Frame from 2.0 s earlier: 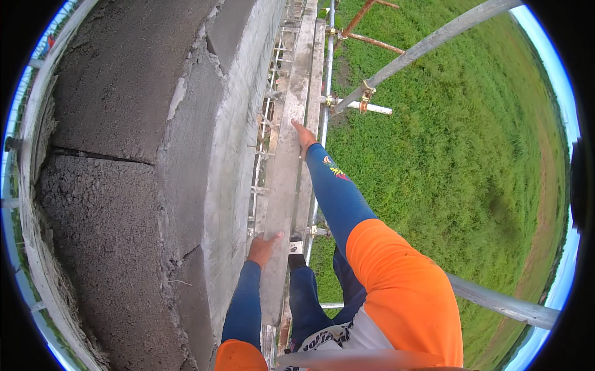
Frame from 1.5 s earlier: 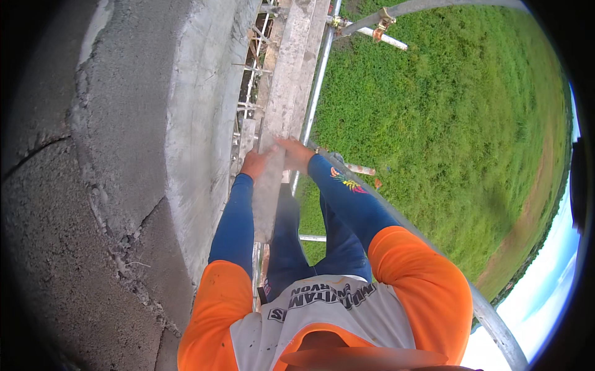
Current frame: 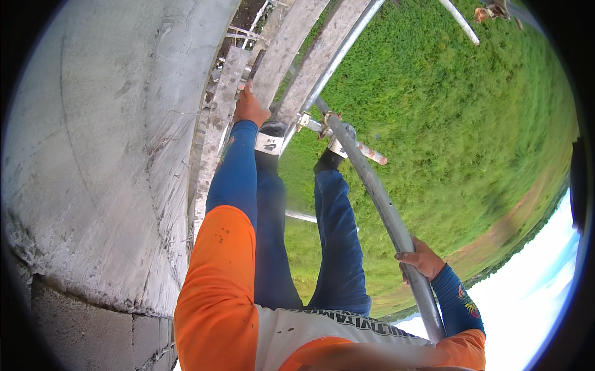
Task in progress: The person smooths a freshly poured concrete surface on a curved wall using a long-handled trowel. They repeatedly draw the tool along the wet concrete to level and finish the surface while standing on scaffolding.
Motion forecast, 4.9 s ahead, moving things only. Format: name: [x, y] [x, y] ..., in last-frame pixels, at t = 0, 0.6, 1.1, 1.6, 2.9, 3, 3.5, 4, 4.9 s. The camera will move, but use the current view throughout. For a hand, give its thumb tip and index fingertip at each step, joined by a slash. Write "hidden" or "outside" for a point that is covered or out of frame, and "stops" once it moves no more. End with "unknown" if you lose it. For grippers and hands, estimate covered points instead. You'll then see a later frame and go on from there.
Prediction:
left hand: [266, 110]/[246, 81] [267, 95]/[257, 75] [214, 211]/[208, 202] [191, 202]/[186, 182] [157, 271]/[150, 249] [162, 272]/[156, 250] [180, 273]/[173, 256] [169, 248]/[164, 232] [151, 229]/[154, 216]
right hand: [397, 258]/[401, 243] [398, 260]/[400, 247] [394, 247]/[395, 235] [411, 282]/[424, 258] [420, 293]/[426, 276] [420, 293]/[425, 277] [421, 291]/[424, 275] [413, 269]/[415, 261] [433, 244]/[435, 230]

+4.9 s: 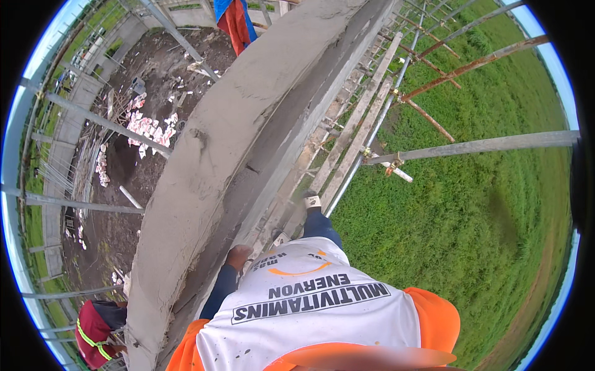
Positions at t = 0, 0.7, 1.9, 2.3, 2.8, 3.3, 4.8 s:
left hand: [251, 252]/[251, 250] [240, 271]/[233, 268] outside outside outside outside outside
right hand: [374, 284]/[377, 281] [289, 172]/[295, 158] [253, 217]/[255, 210] [240, 262]/[242, 255] [224, 312]/[221, 307] [224, 341]/[222, 337] outside

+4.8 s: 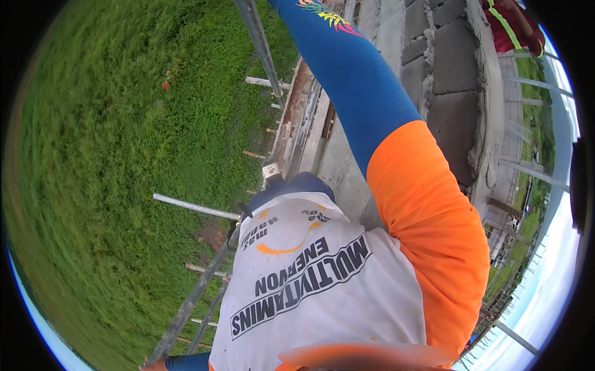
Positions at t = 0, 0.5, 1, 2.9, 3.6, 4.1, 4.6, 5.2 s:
left hand: [139, 367]/[140, 368] [125, 306]/[133, 333] unknown
right hand: outside outside [200, 15]/outside outside outside unknown

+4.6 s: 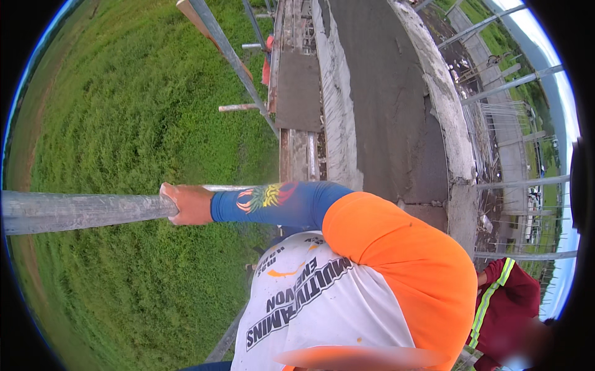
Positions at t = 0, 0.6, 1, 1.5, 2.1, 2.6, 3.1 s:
right hand: [174, 220]/[168, 199] [175, 233]/[163, 211] [233, 155]/[224, 149] [184, 18]/[186, 7] [182, 22]/[183, 12] [220, 28]/[209, 26] [274, 23]/[277, 24]

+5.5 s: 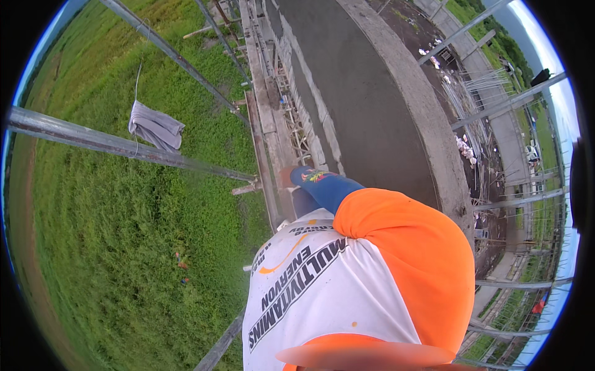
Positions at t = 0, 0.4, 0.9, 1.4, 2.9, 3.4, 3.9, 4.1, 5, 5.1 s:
right hand: [285, 184]/[288, 181] [285, 149]/[286, 147] [283, 116]/[286, 117] [288, 105]/[289, 106] [270, 55]/[274, 56] [275, 47]/[276, 48] [279, 42]/[281, 44] [276, 45]/[280, 47] [239, 7]/[241, 10] outside/[232, 2]

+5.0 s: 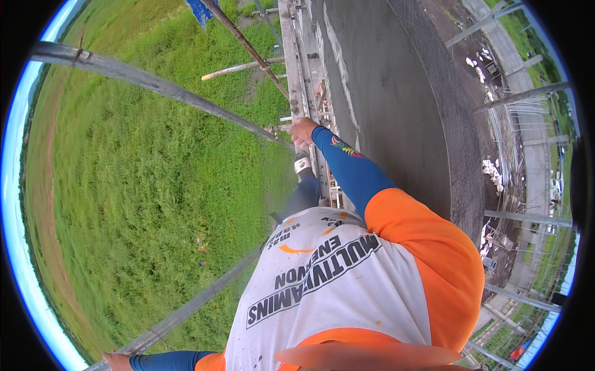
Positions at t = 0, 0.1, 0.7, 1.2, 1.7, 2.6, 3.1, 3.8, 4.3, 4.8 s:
left hand: [100, 348]/[112, 367] [103, 350]/[115, 369] [96, 335]/[107, 362] [82, 296]/[89, 330] [124, 84]/[119, 91] [123, 85]/[121, 91] [131, 88]/[127, 93] [131, 103]/[126, 109] [129, 103]/[124, 109] [127, 96]/[124, 98]
right hand: [287, 131]/[290, 133] [269, 114]/[273, 115] [164, 101]/[165, 77] [165, 109]/[164, 92] [165, 115]/[163, 97] [311, 137]/[314, 140] [317, 99]/[320, 100] [264, 37]/[266, 39] [308, 78]/[311, 79] [287, 53]/[290, 54]

